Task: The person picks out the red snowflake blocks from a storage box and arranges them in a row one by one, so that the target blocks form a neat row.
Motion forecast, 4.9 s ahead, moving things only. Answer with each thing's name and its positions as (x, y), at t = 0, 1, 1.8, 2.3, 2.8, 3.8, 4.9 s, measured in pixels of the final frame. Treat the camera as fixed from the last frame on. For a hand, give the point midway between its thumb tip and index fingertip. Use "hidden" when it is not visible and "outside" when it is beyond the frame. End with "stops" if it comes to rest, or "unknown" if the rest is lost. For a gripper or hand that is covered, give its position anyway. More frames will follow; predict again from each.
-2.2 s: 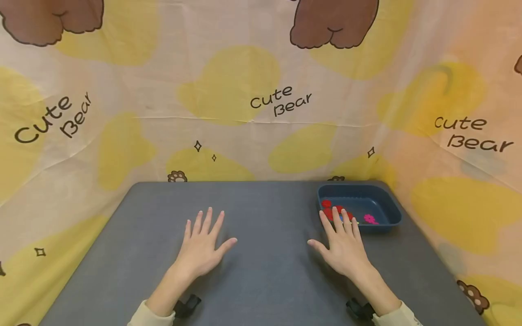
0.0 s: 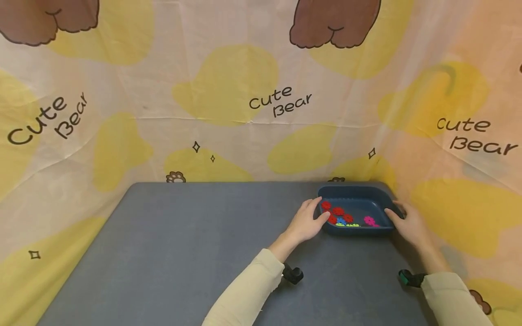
blue plastic storage box: (359, 208) (350, 211) (319, 212) (298, 214) (273, 214) (233, 221) (223, 225)
red snowflake block: (348, 218) (340, 220) (312, 221) (291, 223) (269, 223) (230, 231) (219, 234)
red snowflake block: (338, 212) (331, 213) (304, 214) (284, 215) (261, 216) (224, 223) (213, 226)
left hand: (323, 206) (316, 210) (282, 211) (261, 212) (236, 214) (193, 224) (182, 226)
right hand: (387, 206) (380, 211) (352, 211) (330, 214) (306, 216) (266, 223) (255, 214)

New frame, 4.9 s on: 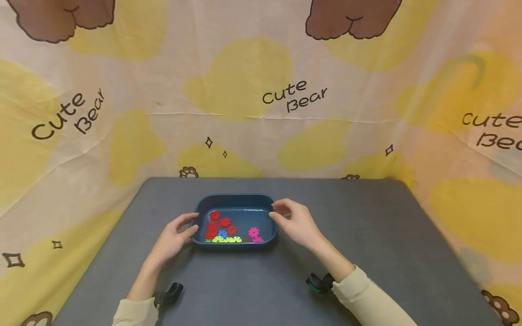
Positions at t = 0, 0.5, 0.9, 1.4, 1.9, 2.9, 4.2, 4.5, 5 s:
red snowflake block: (232, 230) (232, 230) (232, 230) (232, 230) (232, 229) (232, 227) (240, 229) (251, 228) (273, 215)
right hand: (268, 211) (246, 212) (231, 215) (223, 222) (224, 227) (225, 232) (233, 234) (246, 233) (268, 218)

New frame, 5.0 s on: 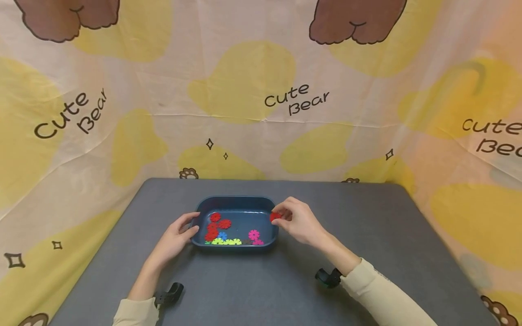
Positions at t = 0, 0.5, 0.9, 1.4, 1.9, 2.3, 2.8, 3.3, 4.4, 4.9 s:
red snowflake block: (275, 217) (289, 206) (293, 208) (294, 212) stops
right hand: (270, 220) (284, 209) (288, 210) (290, 212) (290, 207) (279, 205) (255, 208) (232, 213) (219, 225) (221, 226)

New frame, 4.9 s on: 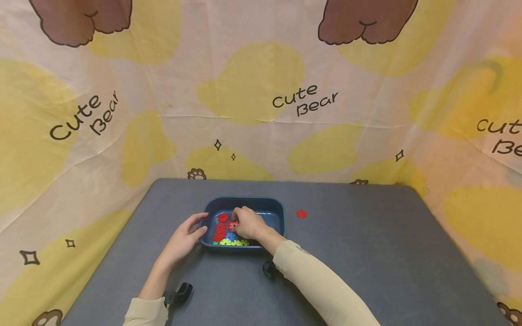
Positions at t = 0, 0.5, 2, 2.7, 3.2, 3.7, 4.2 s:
red snowflake block: (233, 225) (238, 221) (276, 212) (306, 205) (312, 210) (312, 213) (311, 214)
right hand: (229, 227) (231, 224) (270, 216) (301, 206) (307, 212) (307, 213) (303, 205)

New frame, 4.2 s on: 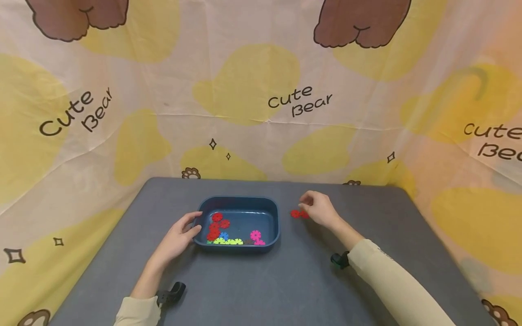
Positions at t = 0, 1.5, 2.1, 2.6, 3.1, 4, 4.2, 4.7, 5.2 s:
red snowflake block: (214, 229) (214, 229) (214, 229) (214, 229) (215, 230) (225, 227) (231, 226) (246, 222) (271, 220)
right hand: (297, 205) (238, 211) (219, 222) (210, 232) (207, 236) (221, 231) (225, 228) (241, 225) (266, 223)

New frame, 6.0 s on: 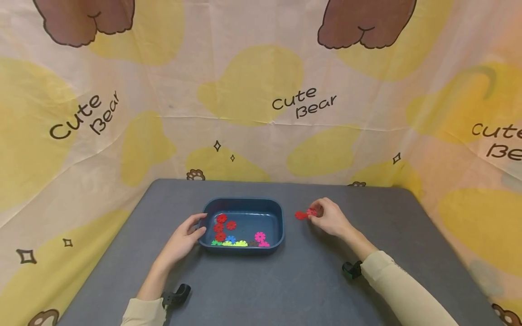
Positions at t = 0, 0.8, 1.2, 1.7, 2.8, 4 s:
right hand: (307, 214) (316, 216) (316, 212) (303, 207) (252, 216) (215, 236)

